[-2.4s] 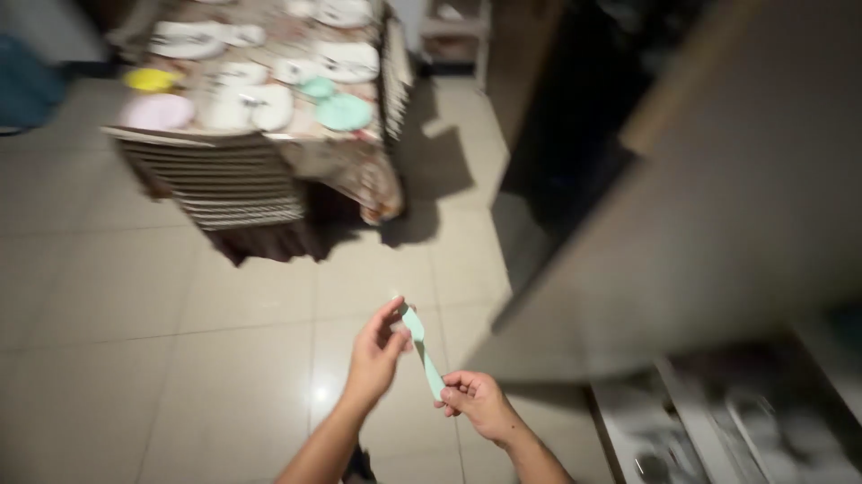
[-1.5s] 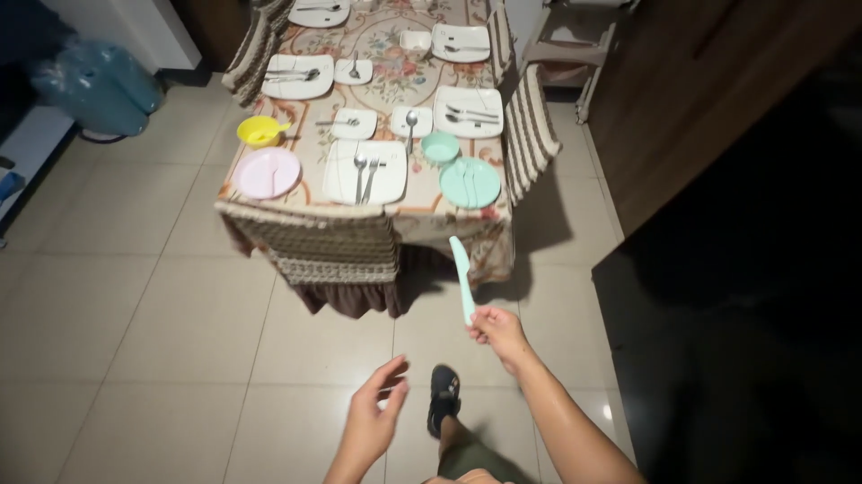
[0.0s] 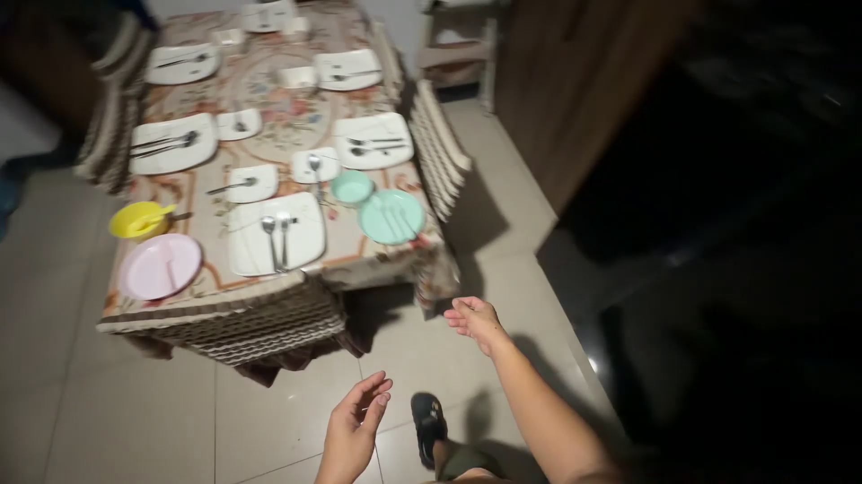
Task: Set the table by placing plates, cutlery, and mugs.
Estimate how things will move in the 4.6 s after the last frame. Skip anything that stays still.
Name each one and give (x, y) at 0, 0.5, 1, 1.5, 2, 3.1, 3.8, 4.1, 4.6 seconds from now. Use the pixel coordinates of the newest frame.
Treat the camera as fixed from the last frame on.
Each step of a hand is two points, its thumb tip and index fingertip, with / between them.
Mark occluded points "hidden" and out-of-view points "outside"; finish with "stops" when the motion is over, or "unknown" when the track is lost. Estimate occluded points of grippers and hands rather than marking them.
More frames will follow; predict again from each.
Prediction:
left hand: (386, 396)/(384, 376) outside outside outside outside outside outside outside outside
right hand: (456, 300)/(453, 303) outside/(571, 483) outside outside outside outside outside outside outside

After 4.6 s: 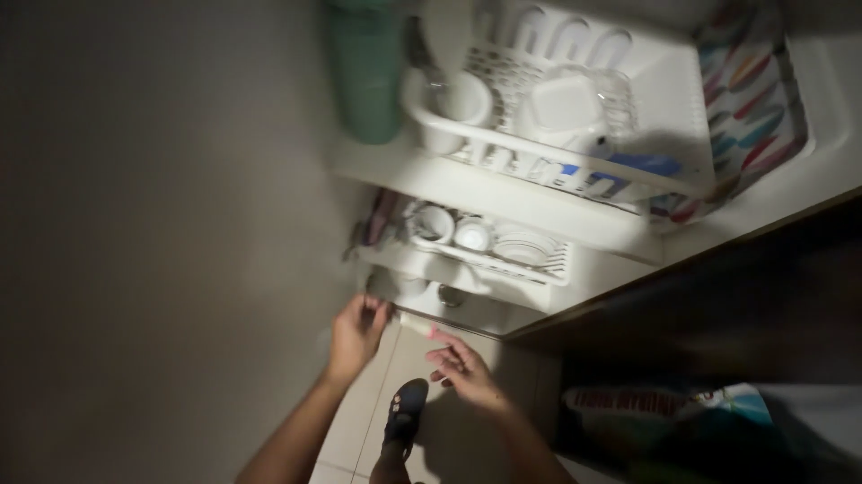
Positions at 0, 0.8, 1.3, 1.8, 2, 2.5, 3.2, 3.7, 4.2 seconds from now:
left hand: (385, 306)/(381, 309) outside unknown
right hand: (439, 357)/(435, 337) outside unknown

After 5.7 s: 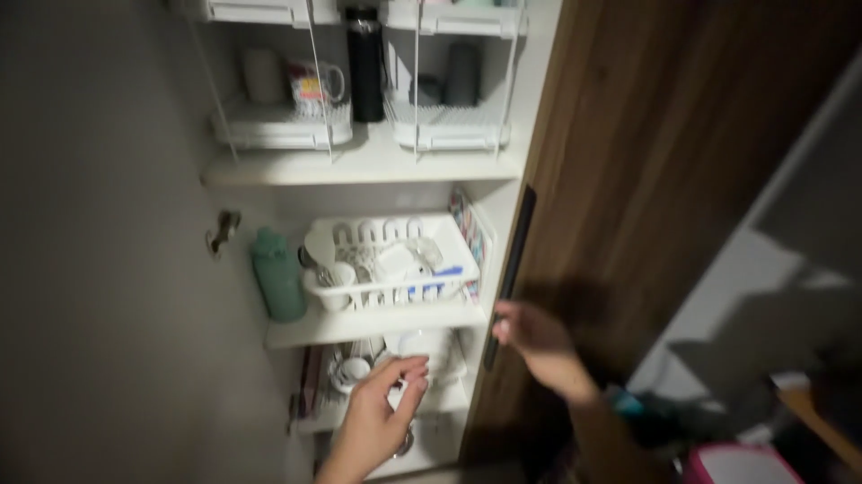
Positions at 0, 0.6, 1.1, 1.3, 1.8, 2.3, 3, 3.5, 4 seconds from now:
pink plastic cup: hidden outside outside outside (348, 276) outside hidden hidden hidden
left hand: (422, 381)/(422, 362) (434, 85)/(429, 45) (424, 73)/(419, 28) (405, 74)/(386, 12) (345, 307)/(291, 273) outside unknown
right hand: (507, 325)/(496, 314) outside outside outside (377, 289)/(365, 255) outside unknown

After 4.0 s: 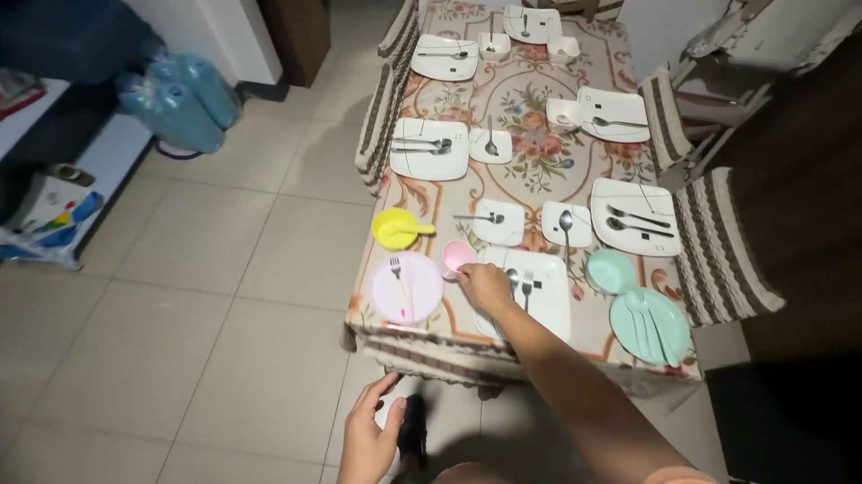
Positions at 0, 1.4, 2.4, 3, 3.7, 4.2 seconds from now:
left hand: (401, 400)/(394, 373) outside unknown
right hand: (457, 274)/(458, 272) outside unknown

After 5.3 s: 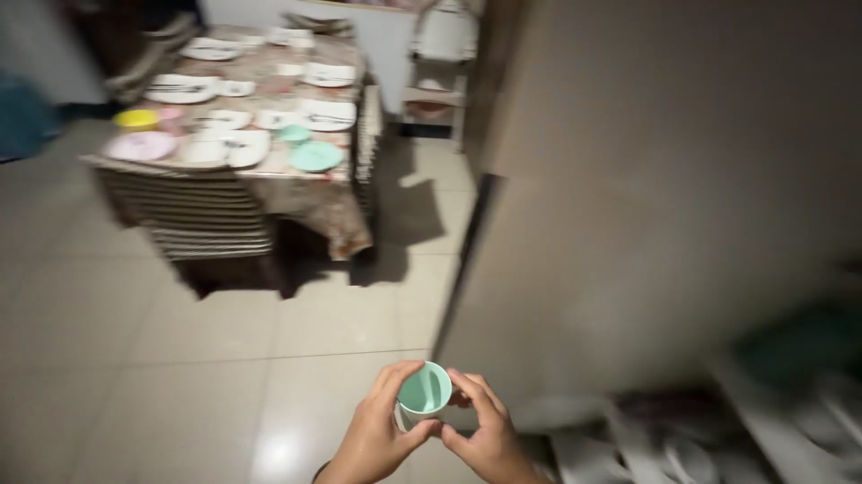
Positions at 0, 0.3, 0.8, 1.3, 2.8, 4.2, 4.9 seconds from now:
mint green plastic cup: (423, 393) (252, 329) (285, 183) (321, 117) (321, 130) stops
left hand: (433, 421)/(418, 360) (261, 349)/(230, 296) (209, 254)/(195, 229) (255, 169)/(248, 155) (313, 268)/(328, 249) outside unknown
right hand: (438, 424)/(446, 379) (274, 341)/(267, 324) (293, 190)/(294, 182) (320, 120)/(321, 117) (363, 241)/(372, 234) unknown

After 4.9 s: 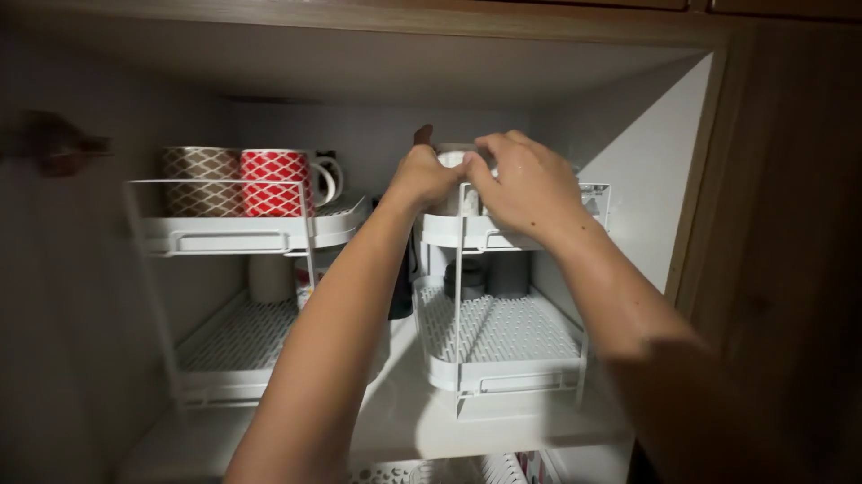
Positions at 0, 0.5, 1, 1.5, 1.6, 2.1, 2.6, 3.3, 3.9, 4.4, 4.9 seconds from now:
white patterned cup: (455, 175) (441, 167) outside hidden hidden hidden hidden hidden hidden hidden hidden
left hand: (472, 164)/(422, 126) (448, 200)/(419, 124) outside unknown
right hand: (472, 159)/(482, 146) (510, 181)/(541, 125) outside unknown

